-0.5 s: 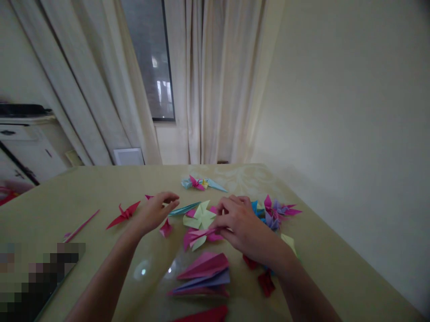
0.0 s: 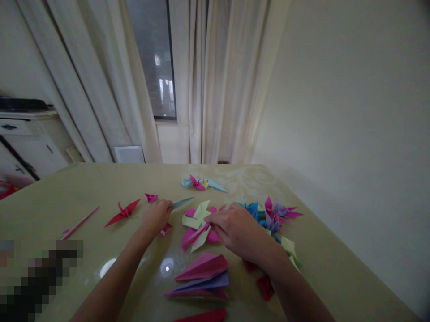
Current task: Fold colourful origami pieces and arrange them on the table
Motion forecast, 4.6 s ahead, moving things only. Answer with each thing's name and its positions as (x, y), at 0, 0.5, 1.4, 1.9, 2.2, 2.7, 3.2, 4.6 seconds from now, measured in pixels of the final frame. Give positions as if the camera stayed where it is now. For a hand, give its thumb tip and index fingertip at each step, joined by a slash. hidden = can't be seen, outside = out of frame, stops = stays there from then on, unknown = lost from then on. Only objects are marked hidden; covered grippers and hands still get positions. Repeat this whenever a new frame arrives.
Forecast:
pink paper airplane: (204, 230) (204, 236) (206, 258) stops
light blue paper airplane: (180, 204) (174, 182) (211, 195) (211, 203) (209, 199) (206, 199) (206, 201) (197, 260)
small pink origami piece: (166, 229) (166, 229) (166, 229) (166, 229) (166, 229) (166, 229) (166, 229) (171, 219)
left hand: (171, 206)/(172, 212) (167, 186)/(167, 185) (204, 211)/(208, 214) (217, 234)/(221, 239) (209, 226)/(217, 223) (208, 226)/(212, 224) (209, 226)/(215, 226) (178, 218)/(173, 219)
right hand: (212, 227)/(206, 229) (207, 246)/(200, 242) (213, 196)/(225, 199) (216, 196)/(220, 208) (218, 199)/(220, 196) (214, 206)/(216, 205) (214, 213)/(217, 213) (196, 233)/(197, 226)

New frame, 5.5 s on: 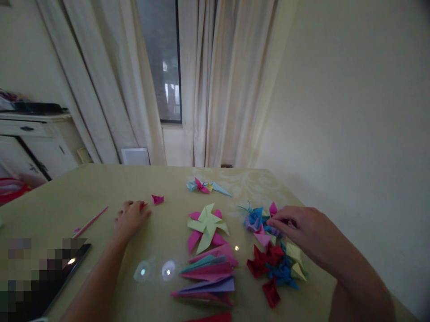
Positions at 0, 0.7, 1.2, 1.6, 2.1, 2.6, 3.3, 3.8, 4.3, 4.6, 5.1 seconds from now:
red paper crane: (141, 207) (221, 223) (259, 225) stops
small pink origami piece: (263, 237) (236, 237) stops
small magenta origami piece: (157, 199) (157, 199) (157, 199) (180, 198) (221, 217) (266, 229) (254, 266) stops
magenta paper crane: (202, 186) (202, 186) (202, 186) (202, 186) (202, 186) (202, 186) (202, 189) (247, 196) (258, 212) stops
small yellow origami piece: (210, 187) (210, 187) (210, 187) (210, 187) (210, 187) (210, 187) (210, 187) (210, 187) (217, 189) (222, 190) (269, 228)
left hand: (149, 208)/(144, 202) (225, 233)/(226, 202) (165, 206)/(163, 199) (181, 203)/(182, 204) (218, 223)/(221, 211) (224, 260)/(224, 262) (206, 193)/(205, 188) (235, 198)/(241, 195) (215, 193)/(214, 187) (226, 190)/(227, 190) (243, 205)/(242, 197)
right hand: (269, 221)/(270, 230) (231, 221)/(224, 219) (264, 200)/(263, 198) (246, 202)/(244, 199) (234, 217)/(230, 220) (271, 211)/(286, 228) (272, 198)/(289, 218) (276, 187)/(285, 206) (283, 186)/(292, 208) (266, 187)/(267, 195) (273, 205)/(268, 206)

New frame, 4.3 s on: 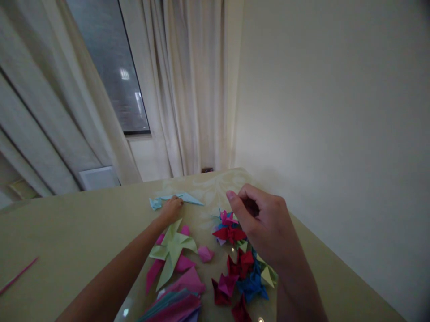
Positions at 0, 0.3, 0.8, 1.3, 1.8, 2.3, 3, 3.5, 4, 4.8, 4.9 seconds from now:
small yellow origami piece: (184, 201) (188, 202) (236, 236) (236, 295) stops
light blue paper airplane: (189, 199) (189, 199) (189, 199) (194, 202) (199, 212) (166, 237) (177, 210) (187, 199) (171, 202) (157, 321) outside
light blue paper airplane: hidden hidden hidden hidden hidden (159, 227) (147, 207) (170, 208) (179, 223) outside outside
left hand: (188, 204)/(187, 198) (195, 200)/(195, 200) (211, 214)/(208, 207) (192, 206)/(190, 199) (195, 205)/(194, 199) (171, 236)/(176, 233) (127, 221)/(130, 207) (147, 241)/(153, 233) (163, 239)/(169, 223) (157, 231)/(162, 230) (153, 222)/(156, 220)
right hand: (229, 193)/(241, 216) (219, 195)/(223, 202) (231, 212)/(228, 214) (236, 215)/(245, 218) (227, 217)/(234, 215) (183, 231)/(180, 212) (178, 221)/(181, 226) (171, 228)/(169, 229) (172, 230)/(163, 239) (179, 296)/(177, 305) (177, 300)/(175, 306)

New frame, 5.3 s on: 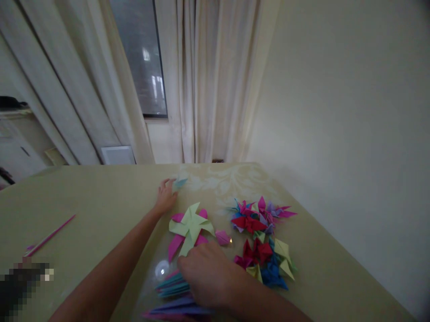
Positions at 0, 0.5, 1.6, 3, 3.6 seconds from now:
light blue paper airplane: (170, 281) (170, 281) (199, 267) hidden hidden
small pink origami piece: (222, 238) (222, 238) (222, 238) (250, 248) (252, 246)
light blue paper airplane: (173, 290) (173, 290) (199, 272) (216, 250) hidden
light blue paper airplane: (176, 292) (176, 292) (198, 282) (213, 257) hidden
small light blue paper crane: (179, 184) (183, 181) hidden (260, 206) (260, 206)
lavender paper airplane: (179, 308) hidden (201, 300) (212, 279) (207, 276)
red paper airplane: hidden hidden outside (211, 317) hidden
left hand: (180, 189)/(177, 180) (191, 182)/(188, 176) outside/(190, 273) outside/(198, 263) (170, 297)/(192, 272)
right hand: (193, 284)/(189, 276) (186, 254)/(190, 243) (247, 194)/(247, 192) (258, 248)/(252, 248) (246, 297)/(243, 264)

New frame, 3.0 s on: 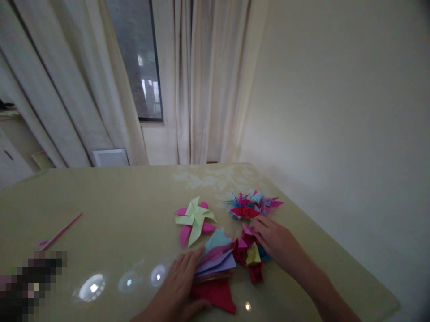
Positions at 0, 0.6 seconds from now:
left hand: (202, 303)/(203, 250) (180, 280)/(197, 260)
right hand: (255, 230)/(250, 231) (246, 272)/(243, 244)

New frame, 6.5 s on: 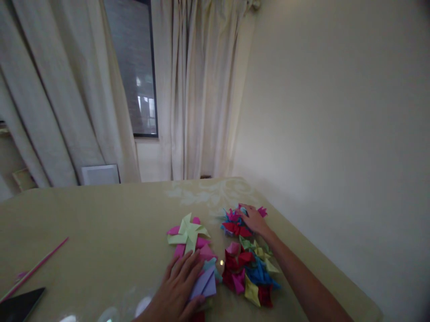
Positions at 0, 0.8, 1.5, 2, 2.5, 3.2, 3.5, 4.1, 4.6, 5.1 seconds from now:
light green paper pinwheel: (188, 233) (146, 256) (162, 259) (193, 265) (184, 254) (172, 240) (176, 236) (164, 223) (136, 235) hidden
magenta paper pinwheel: (199, 242) (146, 271) (156, 278) (164, 283) (186, 229) (201, 271) (219, 251) (203, 218) (171, 223) (174, 213)
red paper crane: (236, 230) (215, 237) (192, 230) hidden hidden hidden hidden hidden hidden hidden
small light blue paper crane: (243, 210) (176, 220) (176, 220) hidden hidden hidden hidden hidden hidden hidden
lavender paper airplane: (204, 284) (208, 246) (192, 251) (215, 275) (223, 240) hidden hidden hidden hidden hidden
red paper airplane: (195, 312) (195, 312) (195, 312) (224, 299) (218, 279) (225, 268) (232, 269) (231, 248) (229, 233) (229, 233)
pink paper airplane: hidden hidden (191, 273) (199, 258) (206, 244) hidden hidden hidden hidden hidden
blue paper crane: (226, 218) (199, 221) (159, 226) (143, 224) stops
left hand: (199, 297)/(205, 263) (207, 246)/(207, 226) (158, 277)/(161, 246) (201, 308)/(213, 267) (194, 226)/(191, 208) (183, 320)/(191, 261) (216, 276)/(220, 242) (156, 252)/(152, 226) (181, 307)/(194, 261) (160, 226)/(149, 210)
right hand: (237, 211)/(238, 206) (243, 265)/(243, 235) (199, 230)/(201, 212) (204, 212)/(200, 205) (253, 260)/(251, 231) (182, 224)/(181, 213) (218, 207)/(213, 203) (204, 239)/(204, 217) (183, 229)/(177, 220) (195, 273)/(191, 239)

